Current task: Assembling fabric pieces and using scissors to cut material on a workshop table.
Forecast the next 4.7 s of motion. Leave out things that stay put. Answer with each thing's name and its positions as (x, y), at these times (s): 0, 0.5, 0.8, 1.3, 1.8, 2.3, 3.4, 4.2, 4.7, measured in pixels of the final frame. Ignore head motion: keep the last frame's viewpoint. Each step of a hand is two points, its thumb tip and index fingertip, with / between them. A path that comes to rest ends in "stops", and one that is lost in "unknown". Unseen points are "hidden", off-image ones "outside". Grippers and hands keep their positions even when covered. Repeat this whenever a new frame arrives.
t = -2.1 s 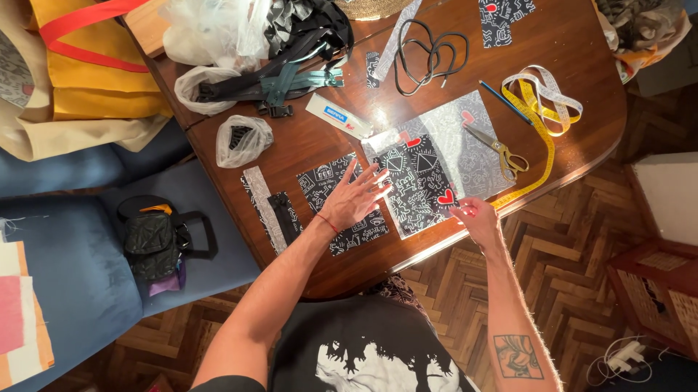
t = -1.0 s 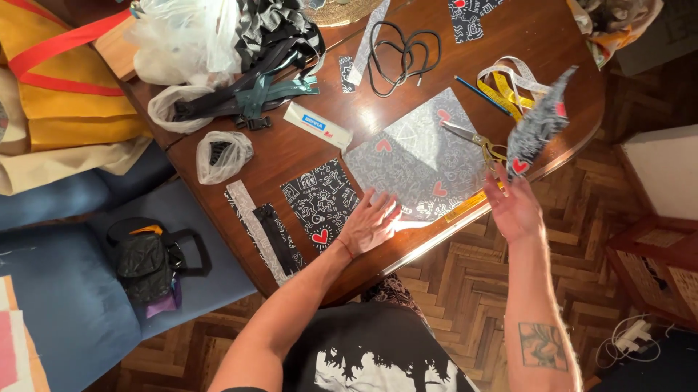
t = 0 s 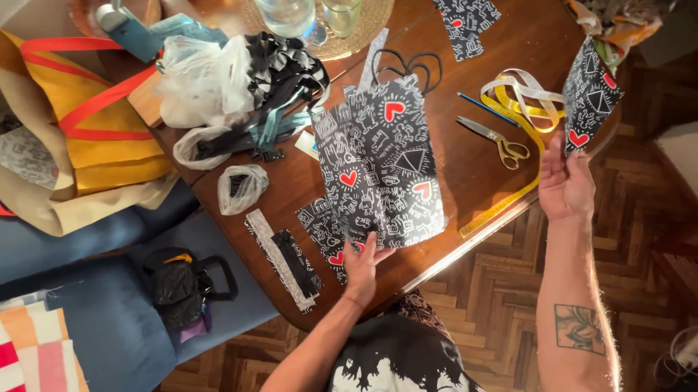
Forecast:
small black patterned fabric piece with pyramids and red hearts: (589, 96) (574, 141) (559, 142) (523, 132) (539, 124) (538, 116) (425, 161) (424, 164) (420, 164)
large black patterned fabric piece with red hearts and pale reverse: (380, 169) (396, 183) (396, 184) (412, 188) (414, 188) (413, 201) (400, 220) stops
left hand: (373, 233)/(347, 235) (399, 250)/(404, 256) (380, 249)/(389, 249) (395, 254)/(410, 258) (398, 255)/(410, 259) (395, 268)/(408, 275) (372, 281)/(381, 288) (372, 284)/(380, 288) (406, 305)/(408, 311)
right hand: (576, 150)/(573, 139) (573, 193)/(576, 191) (564, 195)/(567, 192) (536, 184)/(540, 181) (553, 178)/(559, 174) (553, 172)/(558, 166) (451, 196)/(451, 194) (450, 198)/(452, 197) (446, 199)/(450, 196)

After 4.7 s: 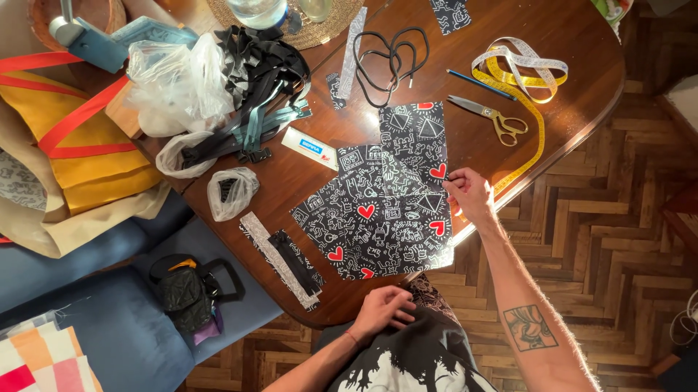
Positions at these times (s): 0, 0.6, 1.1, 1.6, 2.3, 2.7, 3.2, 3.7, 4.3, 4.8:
left hand: (409, 294)/(412, 299) (398, 224)/(405, 199) (401, 227)/(403, 202) stops
right hand: (442, 182)/(447, 179) (440, 184)/(451, 178) (437, 189)/(444, 183) (449, 196)/(451, 186) stops

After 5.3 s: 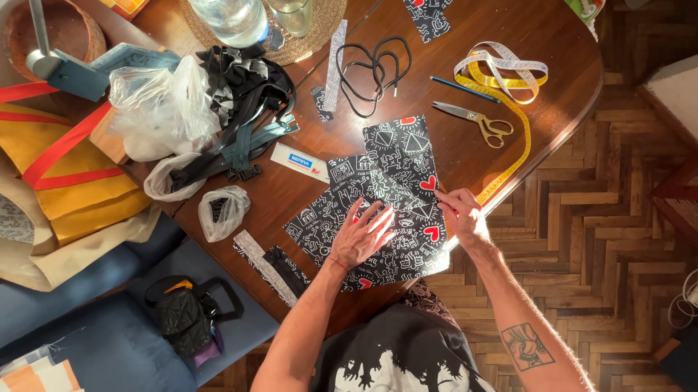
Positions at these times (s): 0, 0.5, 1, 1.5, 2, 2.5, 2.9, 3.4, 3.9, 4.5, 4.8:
small black patterned fabric piece with pyramids and red hearts: (399, 159) (400, 159) (401, 158) (400, 159) (404, 156) (404, 156) (404, 156) (404, 156) (409, 177) (415, 189) (440, 142)
large black patterned fabric piece with red hearts and pale reverse: (388, 219) (388, 219) (388, 219) (388, 219) (388, 219) (388, 219) (388, 219) (388, 219) (363, 220) (358, 221) (360, 213)
gold-handled scissors: (478, 119) (478, 119) (478, 119) (478, 119) (478, 119) (478, 112) (479, 112) (497, 95) (471, 205) (438, 208) (461, 140)
small black patterned fabric piece with one red heart: (316, 230) (316, 230) (316, 230) (316, 230) (316, 230) (316, 230) (316, 230) (316, 230) (293, 205) (298, 221) (299, 207)
left hand: (394, 233)/(394, 217) (393, 232)/(394, 213) (394, 231)/(395, 211) (393, 231)/(393, 210) (371, 242)/(361, 230) (388, 248)/(379, 227) (391, 234)/(385, 197) (388, 234)/(385, 196) (357, 241)/(375, 199) (392, 275)/(389, 249) (400, 276)/(390, 246)
right hand: (438, 202)/(435, 191) (437, 202)/(436, 191) (436, 204)/(435, 192) (434, 199)/(437, 190) (462, 168)/(470, 157) (496, 127)/(490, 110) (499, 131)/(498, 110) (507, 126)/(518, 97) (463, 226)/(454, 223) (407, 214)/(427, 188) (437, 152)/(455, 142)

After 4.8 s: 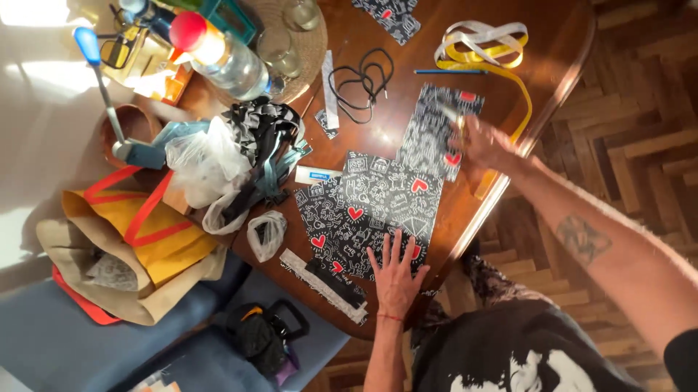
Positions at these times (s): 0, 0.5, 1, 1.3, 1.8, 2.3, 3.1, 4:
small black patterned fabric piece with pyramids and red hearts: (441, 131) (446, 115) (446, 115) (444, 114) (441, 126) (419, 164) (478, 87) (407, 171)
large black patterned fabric piece with red hearts and pale reverse: (384, 218) (384, 218) (384, 218) (384, 218) (384, 218) (369, 211) (394, 201) (398, 231)
gold-handled scissors: (459, 123) (473, 168) (482, 231) (478, 143) (467, 143) (438, 201) (580, 85) (443, 130)
left hand: (429, 264)/(413, 237) (427, 263)/(411, 237) (428, 251)/(399, 230) (419, 256)/(396, 230) (408, 261)/(390, 228) (417, 255)/(389, 229) (367, 221)/(366, 221) (412, 217)/(395, 197)
right hand: (438, 140)/(454, 127) (458, 166)/(452, 167) (488, 247)/(486, 253) (462, 174)/(475, 146) (445, 168)/(455, 158) (440, 205)/(422, 200) (514, 92)/(558, 95) (455, 156)/(456, 136)

